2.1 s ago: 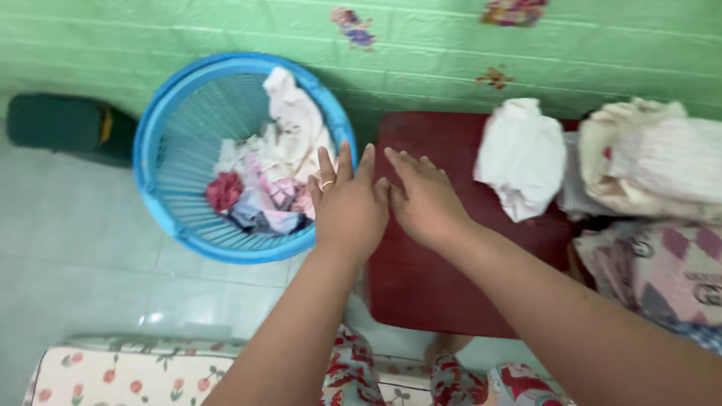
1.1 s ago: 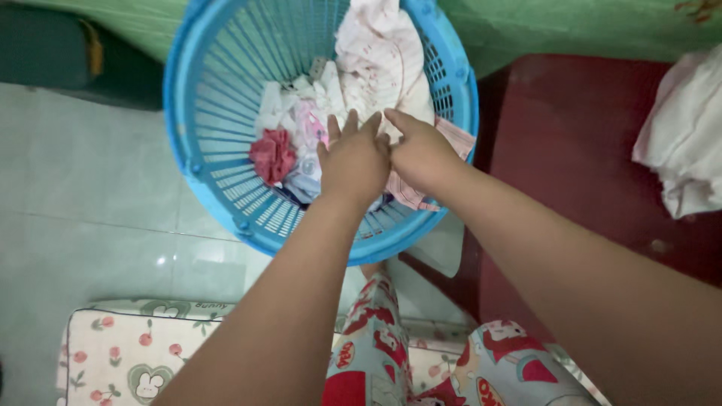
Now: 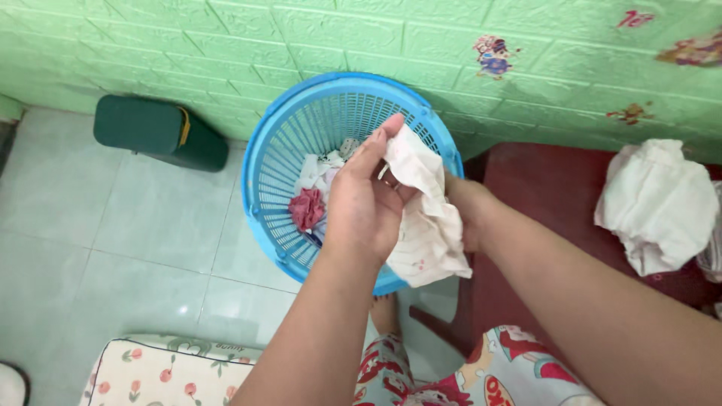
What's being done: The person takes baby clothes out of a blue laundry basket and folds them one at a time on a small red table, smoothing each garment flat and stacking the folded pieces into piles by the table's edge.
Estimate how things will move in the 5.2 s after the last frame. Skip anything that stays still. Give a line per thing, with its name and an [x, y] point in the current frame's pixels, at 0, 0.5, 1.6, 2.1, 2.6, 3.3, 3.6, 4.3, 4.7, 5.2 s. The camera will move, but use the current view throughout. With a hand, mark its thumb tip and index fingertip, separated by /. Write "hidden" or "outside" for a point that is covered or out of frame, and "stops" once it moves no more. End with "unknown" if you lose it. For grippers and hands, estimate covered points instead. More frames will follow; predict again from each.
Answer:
white cherry-print baby bloomers: [426, 209] [538, 233] [674, 297] [663, 326] [681, 302] [636, 308] [646, 298] [589, 272] [561, 262] [557, 249]
left hand: [378, 137]/[399, 121] [523, 183]/[552, 172] [665, 263]/[651, 268] [689, 304]/[668, 278] outside/[678, 245] [628, 286]/[609, 264] [577, 242]/[576, 221] [540, 368]/[528, 337] [546, 339]/[542, 313] [571, 262]/[546, 249]
right hand: [429, 170]/[403, 186] [515, 215]/[479, 227] outside/[674, 286] [713, 319]/outside [702, 313]/[712, 281] [672, 323]/[696, 297] [716, 305]/outside [605, 368]/[604, 326] [628, 319]/[631, 308] [580, 311]/[586, 273]

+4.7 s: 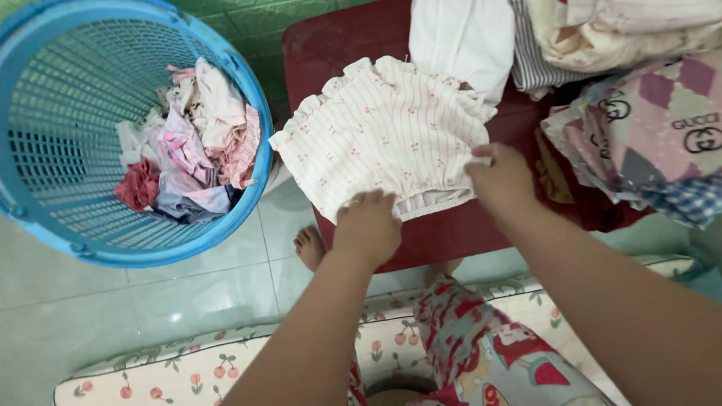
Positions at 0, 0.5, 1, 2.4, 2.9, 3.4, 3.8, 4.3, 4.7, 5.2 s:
white cherry-print baby bloomers: [381, 141] [351, 129] [353, 138] [365, 150] [372, 148] [381, 141] [409, 129] [549, 128] [675, 111] outside
left hand: [395, 222]/[390, 199] [371, 137]/[363, 134] [368, 182]/[332, 156] [388, 237]/[386, 198] [359, 163]/[333, 152] [364, 177]/[360, 180] [393, 133]/[394, 138] [522, 157]/[508, 157] [643, 120]/[601, 113] outside/[698, 82]
right hand: [468, 169]/[474, 156] [399, 183]/[392, 141] [367, 256]/[344, 219] [429, 165]/[421, 186] [422, 97]/[422, 113] [421, 139]/[421, 146] [452, 122]/[427, 159] [563, 111]/[536, 98] [700, 101]/[666, 80] outside

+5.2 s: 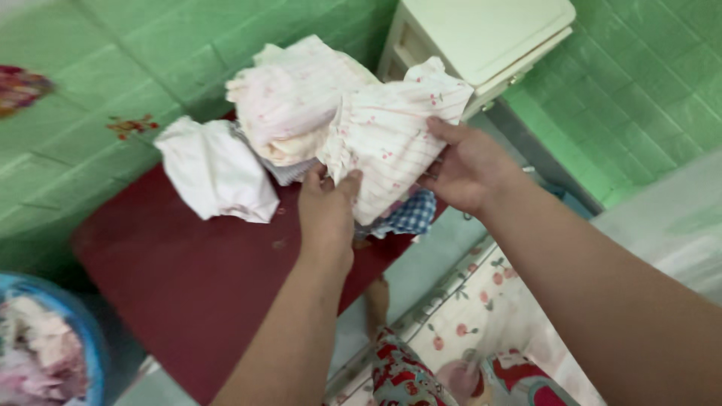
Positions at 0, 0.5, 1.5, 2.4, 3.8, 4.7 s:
white cherry-print baby bloomers: [393, 133] [409, 144] stops
cream baby top with pink trim: [34, 333] [34, 333] [34, 333] [34, 333] [34, 333] [49, 349]
left hand: [357, 176]/[340, 160] [378, 172]/[339, 133] [410, 186]/[372, 145] [398, 199]/[363, 142] outside [108, 340]/[109, 326]
right hand: [430, 120]/[413, 116] [461, 132]/[493, 73] [403, 179]/[407, 137] [401, 180]/[399, 126] outside/[53, 384] [72, 367]/[76, 351]

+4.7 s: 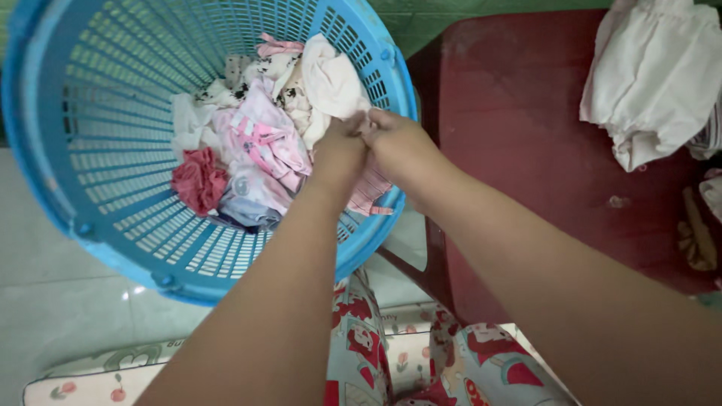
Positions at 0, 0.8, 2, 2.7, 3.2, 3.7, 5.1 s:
cream baby top with pink trim: [333, 88] [289, 99] outside outside outside outside [681, 258]
left hand: [368, 128]/[364, 111] [367, 106]/[378, 46] outside outside outside outside [705, 273]/[627, 163]
right hand: [367, 135]/[356, 115] [358, 109]/[326, 103] outside outside outside outside [703, 260]/[678, 206]

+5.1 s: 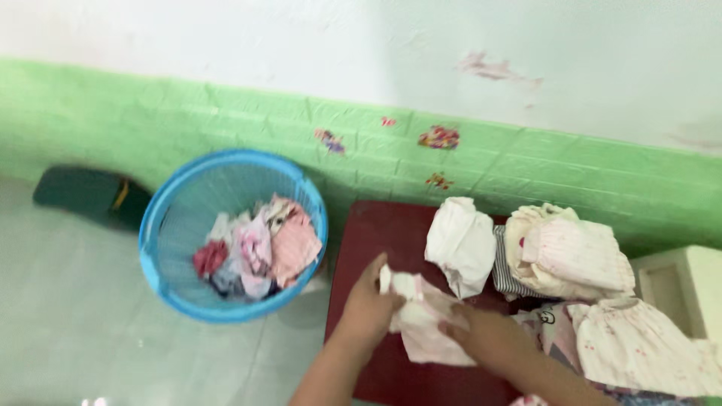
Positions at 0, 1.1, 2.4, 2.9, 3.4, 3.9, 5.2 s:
cream baby top with pink trim: [426, 318] [442, 247] [448, 235] [389, 338] [394, 328] [394, 324] [366, 314]
left hand: [402, 299]/[386, 253] [387, 243]/[400, 209] [387, 225]/[388, 214] [339, 364]/[343, 347] [353, 306]/[349, 287] [339, 338]/[342, 325] [362, 344]/[335, 336]
right hand: [440, 325]/[451, 309] [505, 255]/[513, 227] [512, 246]/[514, 236] [433, 397]/[435, 379] [444, 338]/[451, 328] [433, 359]/[443, 372] [376, 355]/[367, 334]

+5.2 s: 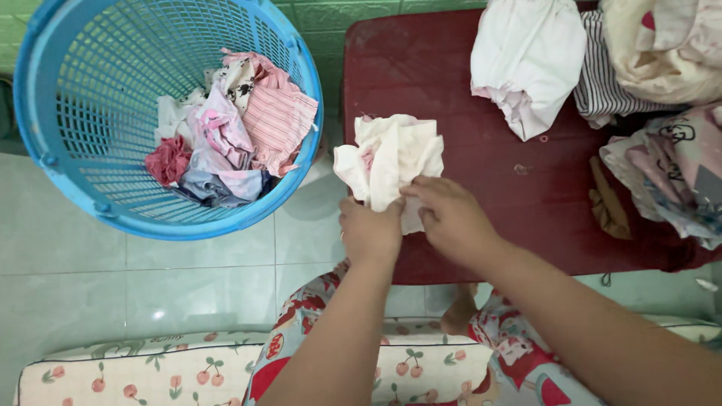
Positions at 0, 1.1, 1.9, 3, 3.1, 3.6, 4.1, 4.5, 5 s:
cream baby top with pink trim: [391, 161] [426, 138] [430, 148] outside outside outside stops
left hand: [398, 201]/[357, 203] [410, 119]/[401, 121] [411, 81]/[416, 86] outside outside outside outside outside outside
right hand: [425, 207]/[405, 185] [486, 133]/[462, 138] [500, 118]/[461, 123] outside outside outside outside outside outside

